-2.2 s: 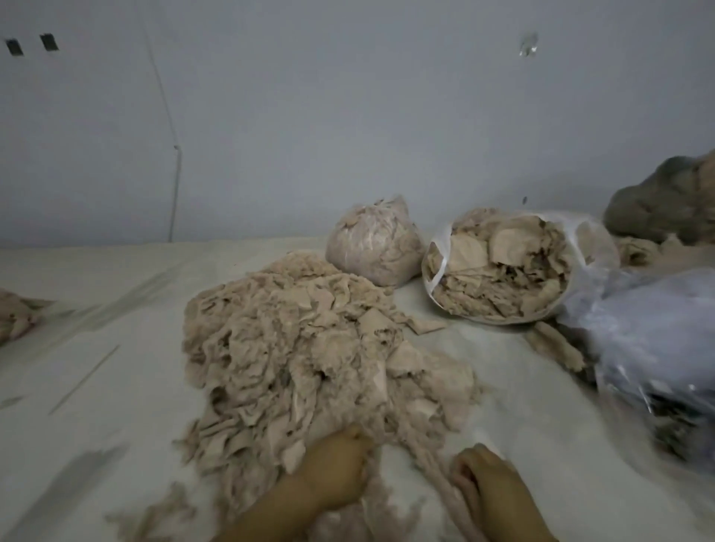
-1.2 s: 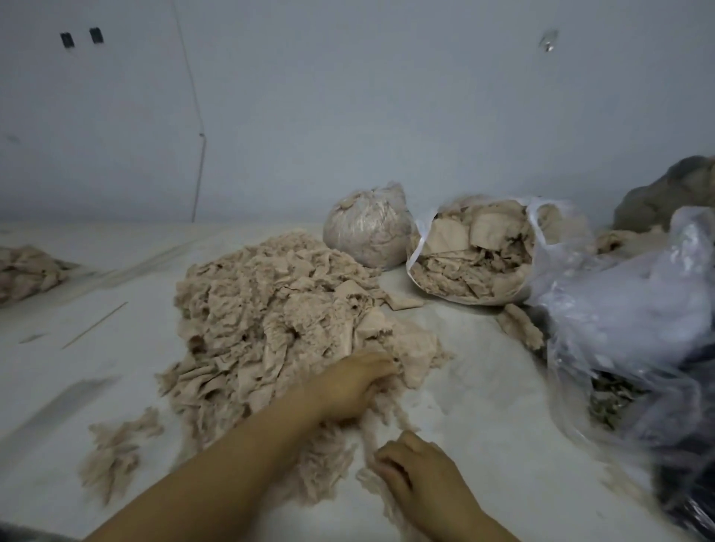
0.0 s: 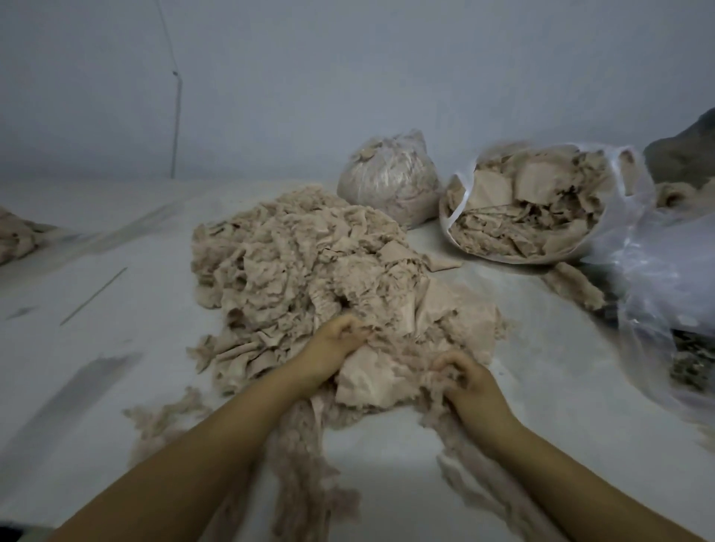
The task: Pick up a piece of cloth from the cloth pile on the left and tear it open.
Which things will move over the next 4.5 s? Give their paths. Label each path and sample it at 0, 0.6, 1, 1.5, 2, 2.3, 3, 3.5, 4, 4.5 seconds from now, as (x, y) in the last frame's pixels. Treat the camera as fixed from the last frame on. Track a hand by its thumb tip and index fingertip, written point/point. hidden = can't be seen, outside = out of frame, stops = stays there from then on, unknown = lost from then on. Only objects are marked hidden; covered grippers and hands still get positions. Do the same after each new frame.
beige cloth scrap: (374, 378) (435, 342) (489, 342) (560, 335) (571, 337) (561, 341) (579, 347) (614, 347) stops
beige cloth scrap: (460, 315) (460, 315) (460, 315) (460, 315) (460, 315) (460, 315) (460, 315) (479, 327) (481, 358) (508, 385)
left hand: (369, 331)/(359, 340) (395, 289)/(395, 313) (472, 305)/(458, 302) (434, 285)/(437, 303) (496, 334)/(497, 346) (466, 364)/(492, 358) (486, 357)/(497, 360) (502, 358)/(507, 361) (460, 331)/(468, 317) (525, 340)/(514, 316)
right hand: (434, 376)/(434, 375) (461, 410)/(472, 422) (450, 323)/(449, 344) (517, 313)/(502, 328) (549, 317)/(546, 328) (536, 344)/(531, 350) (555, 348)/(565, 367) (496, 327)/(489, 335) (489, 353)/(502, 326) (496, 361)/(497, 323)

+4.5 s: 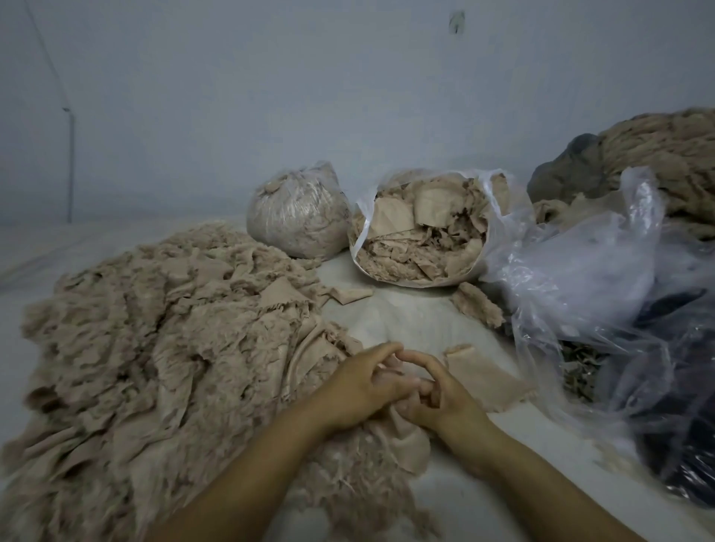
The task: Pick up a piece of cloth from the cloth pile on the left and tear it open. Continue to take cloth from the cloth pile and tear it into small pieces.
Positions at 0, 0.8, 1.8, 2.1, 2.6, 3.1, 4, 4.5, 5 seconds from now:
beige cloth scrap: (404, 430) (392, 404) (488, 342) (477, 344) (451, 374) (460, 369) stops
beige cloth scrap: hidden (319, 353) (319, 353) (319, 353) (318, 349) (319, 365) (349, 378) (367, 422) (366, 405)
left hand: (418, 375)/(410, 348) (380, 357)/(390, 371) (360, 365)/(356, 388) (372, 380)/(375, 403) (342, 374)/(351, 357) (295, 366)/(316, 360) (332, 348)/(341, 338) (350, 394)/(350, 391) (343, 370)/(342, 395)
right hand: (392, 403)/(390, 359) (396, 387)/(401, 355) (479, 304)/(477, 290) (485, 317)/(478, 299) (454, 369)/(450, 361) (317, 364)/(326, 361) (375, 385)/(393, 377) (364, 403)/(371, 387) (382, 357)/(384, 374)

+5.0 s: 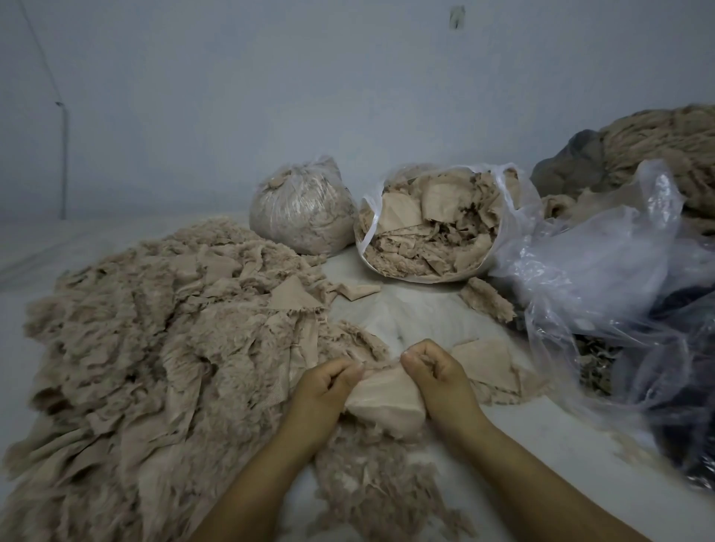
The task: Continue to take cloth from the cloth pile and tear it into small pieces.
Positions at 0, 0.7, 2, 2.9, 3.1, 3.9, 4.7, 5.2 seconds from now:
beige cloth scrap: (387, 400) (391, 384) (487, 363) stops
beige cloth scrap: hidden hidden (326, 398) (310, 385) (305, 389) (372, 377) (398, 369) (421, 371)
left hand: (360, 365)/(359, 390) (398, 383)/(403, 371) (318, 365)/(325, 370) (302, 348)/(292, 355) (305, 347)/(297, 364) (356, 314)/(331, 287) (359, 333)/(361, 356) (356, 327)/(370, 360)
right hand: (400, 351)/(402, 369) (400, 343)/(388, 355) (335, 369)/(335, 391) (345, 399)/(347, 416) (302, 369)/(319, 357) (380, 330)/(377, 345) (433, 324)/(426, 358) (417, 329)/(414, 352)

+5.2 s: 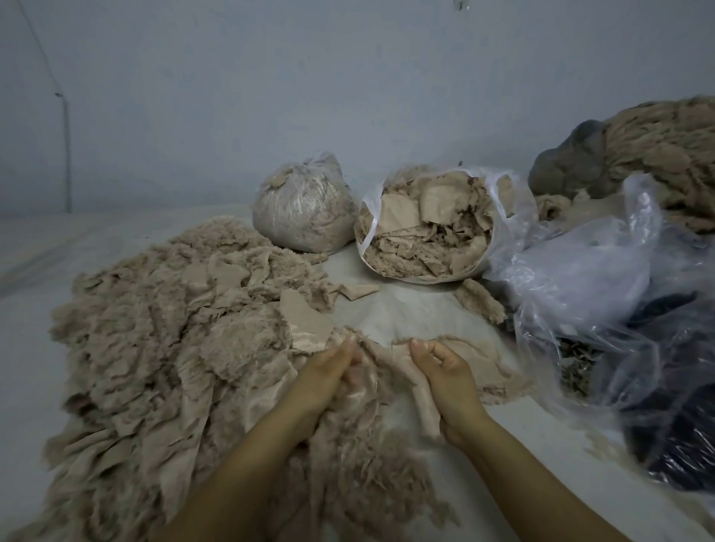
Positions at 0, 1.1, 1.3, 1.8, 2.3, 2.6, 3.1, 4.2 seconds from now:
beige cloth scrap: (411, 380) (463, 371) stops
beige cloth scrap: hidden (345, 457) (358, 456) (360, 439) (367, 434) (368, 428) (333, 379) (351, 370)
left hand: (354, 336)/(366, 366) (355, 404)/(344, 413) (344, 370)/(339, 387) (346, 366)/(346, 388) (343, 354)/(342, 378) (336, 346)/(341, 371) (346, 333)/(340, 359) (344, 317)/(343, 350)
right hand: (410, 338)/(407, 360) (360, 415)/(370, 433) (377, 398)/(391, 415) (385, 374)/(397, 407) (381, 368)/(398, 406) (392, 365)/(395, 395) (371, 390)/(361, 404) (378, 360)/(379, 378)

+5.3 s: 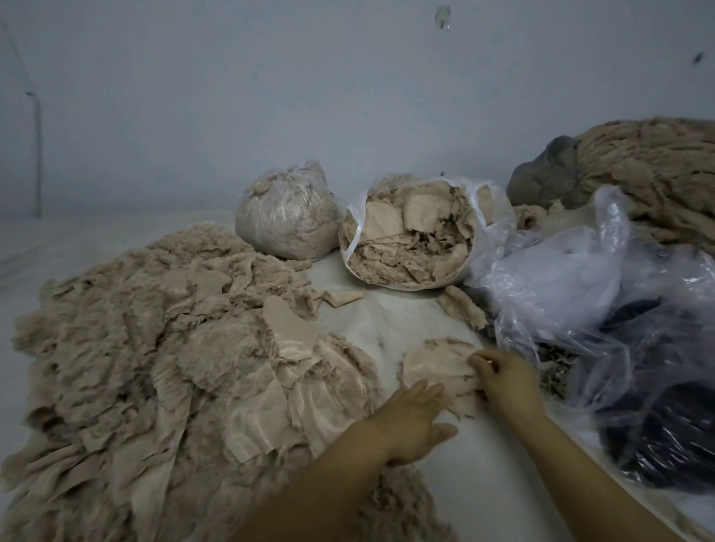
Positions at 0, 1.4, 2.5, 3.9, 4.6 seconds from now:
beige cloth scrap: (288, 327) (326, 389) (362, 403) (433, 422) (433, 422)
beige cloth scrap: (259, 419) (259, 419) (259, 419) (314, 443) (328, 423)
left hand: (453, 425)/(444, 387) (332, 383)/(328, 374) (346, 363)/(345, 390) (322, 370)/(328, 378) (334, 418)/(336, 402)
right hand: (475, 354)/(467, 359) (338, 358)/(326, 376) (380, 352)/(360, 363) (327, 423)/(328, 425) (333, 398)/(343, 415)

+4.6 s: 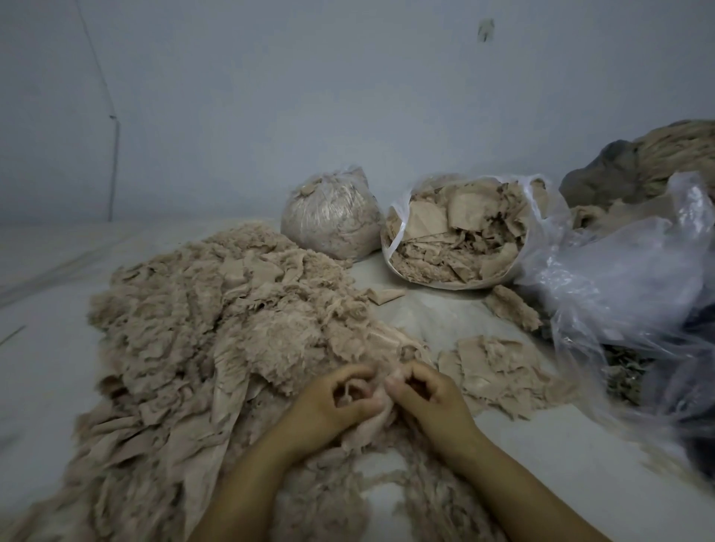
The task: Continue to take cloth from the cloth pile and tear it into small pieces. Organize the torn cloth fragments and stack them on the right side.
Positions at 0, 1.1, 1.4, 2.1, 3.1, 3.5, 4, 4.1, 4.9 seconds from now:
beige cloth scrap: (371, 411) (395, 399) (387, 394) (415, 386) (432, 365) (478, 368) (483, 375) stops
clump of frayed beige cloth: hidden hidden hidden hidden (387, 379) (387, 379) (358, 403) (364, 394) (403, 395)
left hand: (379, 400)/(382, 384) (363, 347)/(379, 365) (370, 358)/(384, 370) (336, 342)/(340, 371) (354, 360)/(366, 382) (359, 355)/(372, 366) (346, 446)/(352, 413) (334, 396)/(342, 402) (342, 362)/(343, 380)
right hand: (380, 378)/(390, 397) (403, 357)/(395, 360) (390, 366)/(383, 366) (430, 345)/(420, 347) (459, 337)/(439, 339) (490, 338)/(511, 307) (380, 379)/(379, 393) (385, 367)/(387, 375) (432, 326)/(432, 354)

